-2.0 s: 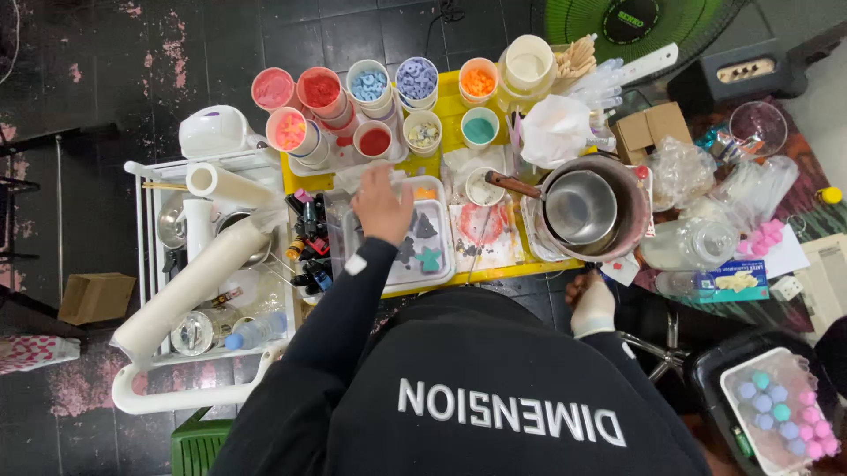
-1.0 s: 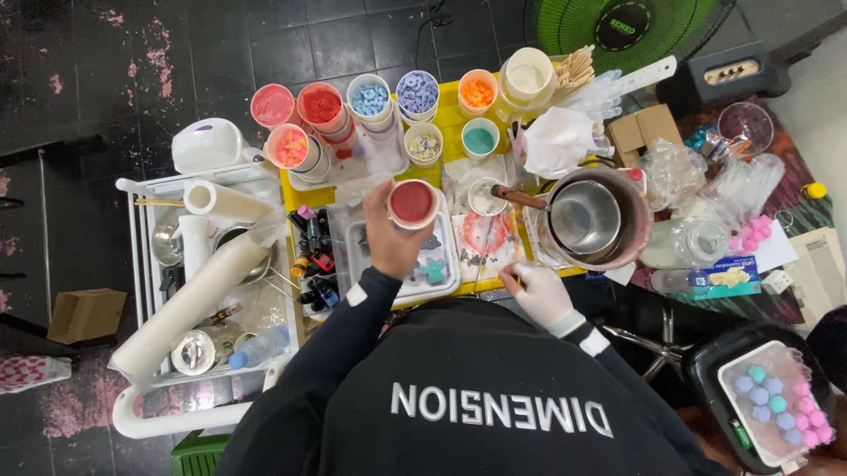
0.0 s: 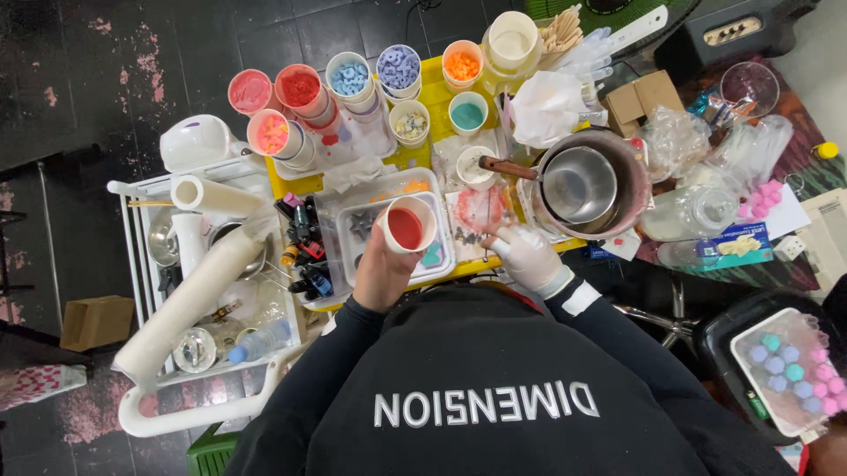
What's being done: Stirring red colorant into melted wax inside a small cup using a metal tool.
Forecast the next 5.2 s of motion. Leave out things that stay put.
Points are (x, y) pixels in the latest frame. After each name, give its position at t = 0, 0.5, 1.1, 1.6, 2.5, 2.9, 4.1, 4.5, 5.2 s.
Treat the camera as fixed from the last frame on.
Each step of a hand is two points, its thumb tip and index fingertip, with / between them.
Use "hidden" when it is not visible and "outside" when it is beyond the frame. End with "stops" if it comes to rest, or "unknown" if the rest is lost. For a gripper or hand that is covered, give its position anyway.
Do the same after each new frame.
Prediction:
white paper cup with red wax: (409, 225) (450, 196) (465, 189) (463, 200) (495, 217) (498, 218) (487, 229) (486, 236) (492, 240)
long metal stirrer with ball end: (487, 229) (496, 218) (510, 217) (551, 215) (564, 201) (565, 220) (563, 212) (567, 213) (578, 222)
left hand: (374, 224)/(399, 204) (419, 191)/(459, 181) (435, 183)/(470, 176) (435, 190)/(469, 185) (473, 198)/(502, 199) (475, 190)/(498, 191) (452, 213)/(475, 203) (449, 220)/(472, 209) (456, 221)/(481, 214)
right hand: (498, 250)/(486, 244) (501, 238)/(488, 227) (508, 240)/(503, 231) (550, 220)/(548, 219) (590, 211)/(574, 215) (590, 264)/(578, 243) (607, 223)/(578, 220) (612, 216)/(585, 217) (601, 244)/(589, 237)

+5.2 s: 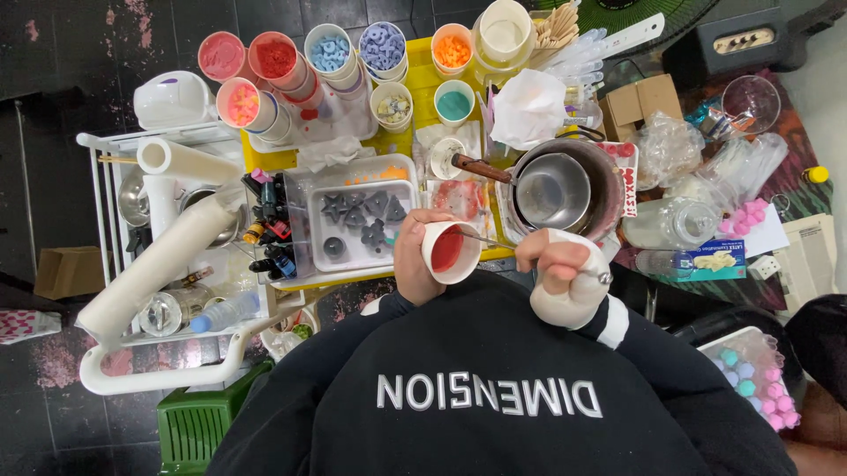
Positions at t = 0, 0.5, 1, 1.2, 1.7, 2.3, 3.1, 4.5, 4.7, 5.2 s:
white paper cup with red wax: (450, 251) (446, 234) (450, 228) (446, 230) (450, 234) (458, 235) (452, 224) (462, 238) (455, 230) (459, 223)
long metal stirrer with ball end: (527, 253) (541, 247) (497, 254) (510, 227) (517, 233) (533, 238) (518, 246) (523, 265) (550, 252) (519, 253)
left hand: (416, 225)/(443, 220) (422, 198)/(451, 205) (428, 198)/(456, 201) (416, 203)/(442, 199) (415, 210)/(442, 202) (429, 206)/(457, 204) (425, 190)/(458, 199) (443, 204)/(468, 208) (435, 189)/(461, 202) (434, 186)/(474, 187)
right hand: (551, 276)/(543, 264) (592, 271)/(565, 258) (518, 286)/(511, 272) (552, 233)/(524, 237) (554, 248)/(532, 246) (554, 255)/(543, 253) (512, 255)/(505, 252) (511, 286)/(517, 270) (542, 268)/(533, 258) (527, 274)/(515, 260)

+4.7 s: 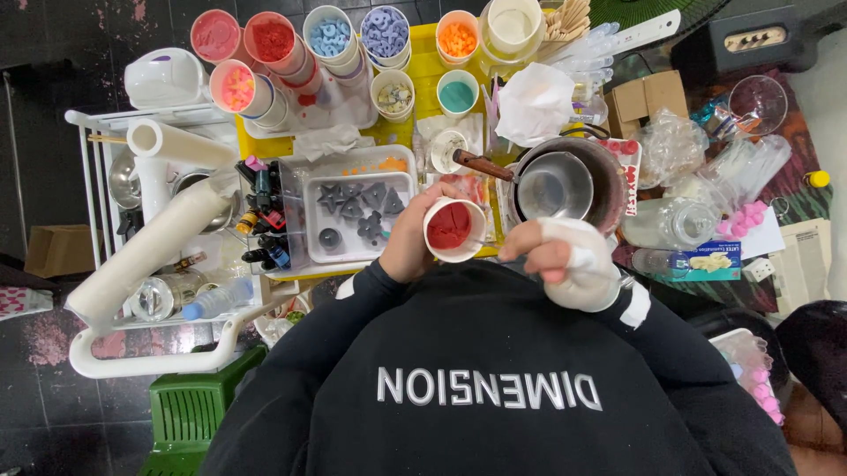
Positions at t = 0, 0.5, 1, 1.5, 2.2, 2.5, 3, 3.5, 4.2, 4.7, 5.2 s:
white paper cup with red wax: (454, 230) (458, 223) (461, 232) (454, 230) (467, 230) (500, 216) (564, 177) (552, 192) (549, 204) (552, 200) (568, 187)
long metal stirrer with ball end: (551, 262) (519, 261) (504, 273) (510, 269) (533, 249) (581, 242) (657, 193) (658, 199) (645, 252) (609, 273) (649, 234)
left hand: (435, 187)/(461, 202) (434, 184)/(474, 186) (440, 193)/(468, 202) (430, 194)/(461, 200) (444, 188)/(468, 194) (470, 176)/(500, 178) (546, 160)/(577, 166) (526, 159)/(567, 180) (528, 173)/(561, 174) (530, 174)/(560, 182) (574, 171)/(558, 159)
right hand: (542, 279)/(533, 266) (526, 284)/(514, 267) (492, 301)/(492, 277) (503, 291)/(502, 276) (535, 260)/(525, 256) (581, 252)/(567, 248) (666, 189)/(638, 196) (671, 206)/(642, 204) (643, 275)/(630, 254) (592, 289)/(598, 268) (662, 241)/(636, 233)

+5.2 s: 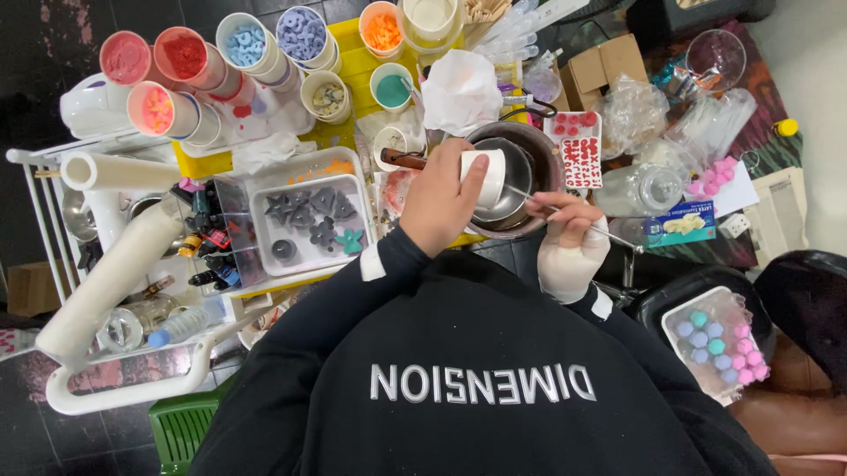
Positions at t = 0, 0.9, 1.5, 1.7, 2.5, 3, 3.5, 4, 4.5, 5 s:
white paper cup with red wax: (482, 177) (507, 190) (487, 176) (476, 167) (485, 187) (488, 178) (496, 176) (478, 164) (457, 192) (434, 214)
long metal stirrer with ball end: (569, 216) (567, 206) (584, 207) (619, 218) (547, 177) (547, 160) (570, 168) (609, 207) (521, 233) (488, 264)
left hand: (482, 161)/(470, 150) (518, 190)/(510, 159) (468, 145)/(489, 139) (445, 132)/(479, 138) (468, 149)/(489, 163) (465, 141)/(484, 154) (500, 165)/(494, 140) (445, 135)/(467, 132) (431, 156)/(464, 154) (410, 174)/(437, 179)
right hand: (580, 222)/(559, 215) (559, 204)/(544, 207) (598, 210)/(572, 211) (651, 238)/(618, 217) (530, 178)/(531, 177) (535, 156)/(527, 165) (587, 161)/(565, 167) (639, 218)/(610, 203) (506, 242)/(507, 229) (478, 289)/(478, 265)

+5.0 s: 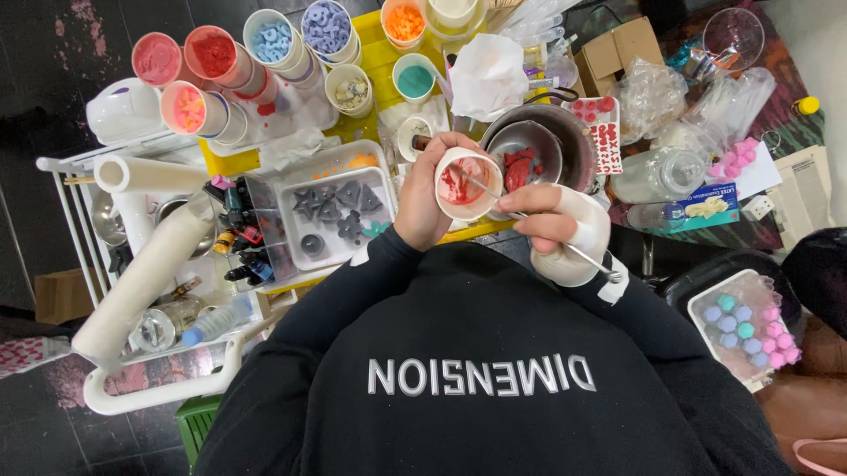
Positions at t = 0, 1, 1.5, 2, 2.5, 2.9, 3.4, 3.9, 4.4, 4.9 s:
white paper cup with red wax: (467, 184) (463, 188) (480, 175) (504, 167) (497, 170) (500, 167) (502, 168) (503, 167) (497, 155) (508, 141)
long metal stirrer with ball end: (535, 222) (534, 221) (556, 215) (547, 212) (592, 199) (603, 203) (582, 211) (620, 199) (599, 168) (625, 167)
left hand: (443, 145)/(470, 149) (438, 143)/(465, 151) (451, 140)/(479, 143) (474, 142)/(493, 146) (462, 133)/(495, 134) (464, 126)/(498, 126) (466, 126)/(502, 128) (465, 125)/(502, 127) (452, 128)/(486, 120) (464, 117)/(494, 106)
right hand: (527, 245)/(523, 225) (522, 240)/(518, 225) (543, 241)/(544, 216) (524, 230)/(535, 205) (575, 211)/(565, 190) (589, 220)/(576, 196) (575, 234)/(568, 214) (602, 214)/(592, 197) (616, 173)/(588, 172) (634, 185)/(606, 169)

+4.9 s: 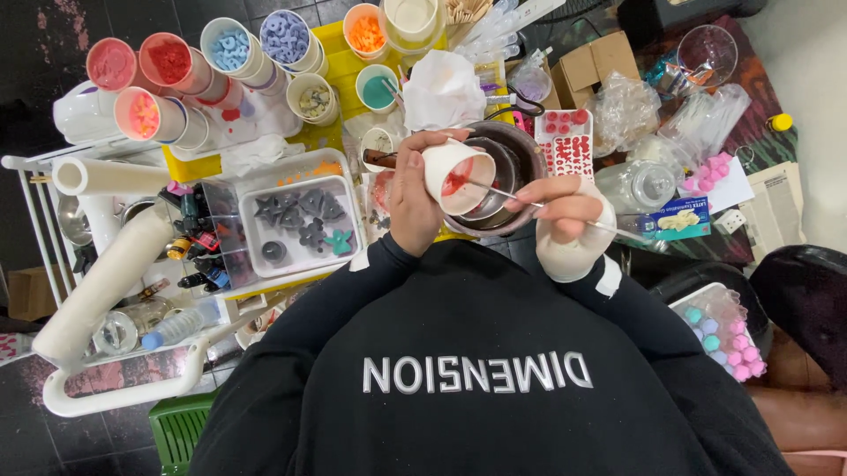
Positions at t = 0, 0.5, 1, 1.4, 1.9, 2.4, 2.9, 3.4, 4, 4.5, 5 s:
long metal stirrer with ball end: (561, 213) (570, 205) (541, 211) (533, 217) (554, 215) (552, 206) (552, 196) (553, 204) (541, 198) (512, 201) (535, 219)
right hand: (567, 233)/(546, 212) (567, 224)/(550, 203) (535, 223)/(526, 209) (526, 232)/(520, 217) (545, 229)/(535, 211) (547, 222)/(534, 206) (542, 204)/(525, 197) (566, 217)/(545, 205) (551, 204)/(529, 195) (532, 206)/(513, 202) (527, 233)/(520, 215)

